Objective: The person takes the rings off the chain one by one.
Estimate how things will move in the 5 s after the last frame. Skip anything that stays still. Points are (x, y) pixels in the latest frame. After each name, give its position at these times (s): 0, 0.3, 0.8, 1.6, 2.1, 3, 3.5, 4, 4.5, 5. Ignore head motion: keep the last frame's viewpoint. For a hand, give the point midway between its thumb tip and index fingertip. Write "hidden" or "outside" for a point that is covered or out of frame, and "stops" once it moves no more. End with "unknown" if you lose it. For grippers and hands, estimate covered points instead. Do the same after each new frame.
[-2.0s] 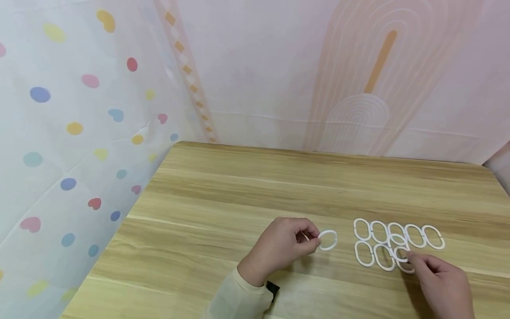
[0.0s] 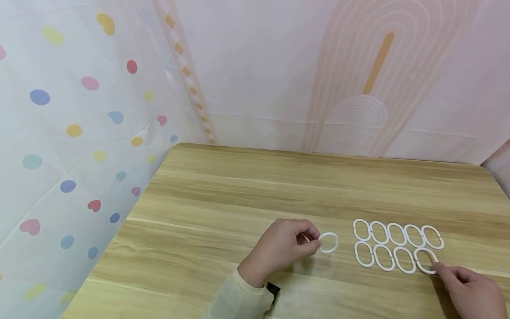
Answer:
right hand: (423, 266) (422, 267) (422, 269) (418, 264) (409, 263) (392, 262) (379, 258) (370, 258) (362, 257) (355, 256)

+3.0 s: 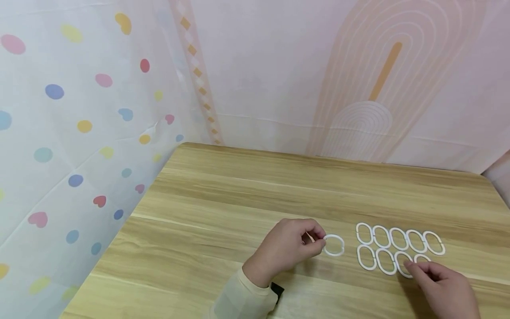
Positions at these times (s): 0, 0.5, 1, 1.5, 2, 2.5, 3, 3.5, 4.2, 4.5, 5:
right hand: (394, 265) (381, 261) (372, 261) (365, 260) (358, 258) (347, 257) (340, 255) (334, 252) (328, 249) (326, 248) (322, 246)

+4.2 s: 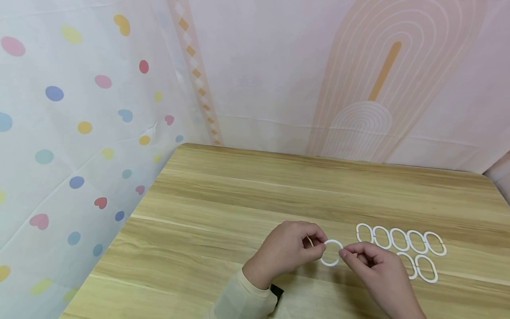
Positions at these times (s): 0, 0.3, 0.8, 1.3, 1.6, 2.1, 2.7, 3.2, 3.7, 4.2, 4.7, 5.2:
right hand: (328, 250) (326, 249) (322, 247) (320, 246) (318, 243) (317, 245) (329, 251) (333, 252) (329, 255) (320, 247) (319, 249) (326, 253)

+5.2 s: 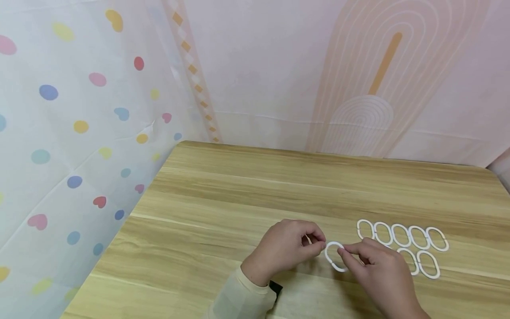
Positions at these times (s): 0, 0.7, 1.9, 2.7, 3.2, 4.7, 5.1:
white plastic oval ring: (337, 256) (342, 256) (349, 255) (352, 254) (358, 252) (370, 255) (375, 257)
right hand: (326, 251) (332, 250) (339, 251) (343, 249) (348, 249) (362, 253) (366, 253)

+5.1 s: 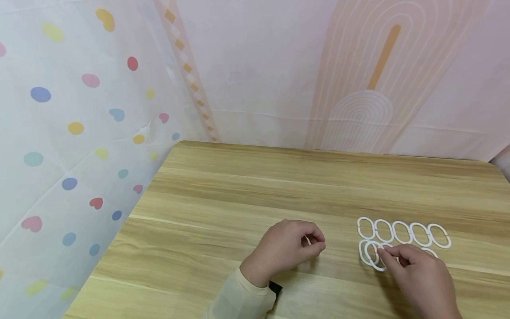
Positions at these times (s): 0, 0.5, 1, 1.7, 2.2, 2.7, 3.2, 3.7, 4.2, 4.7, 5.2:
white plastic oval ring: (376, 255) (385, 257) (390, 258) (399, 258) (408, 257) (414, 258) (421, 259) (428, 259) (438, 259) (446, 259) (454, 261)
right hand: (367, 252) (373, 254) (381, 255) (390, 254) (398, 255) (405, 254) (411, 255) (415, 254) (430, 256) (439, 256) (446, 256)

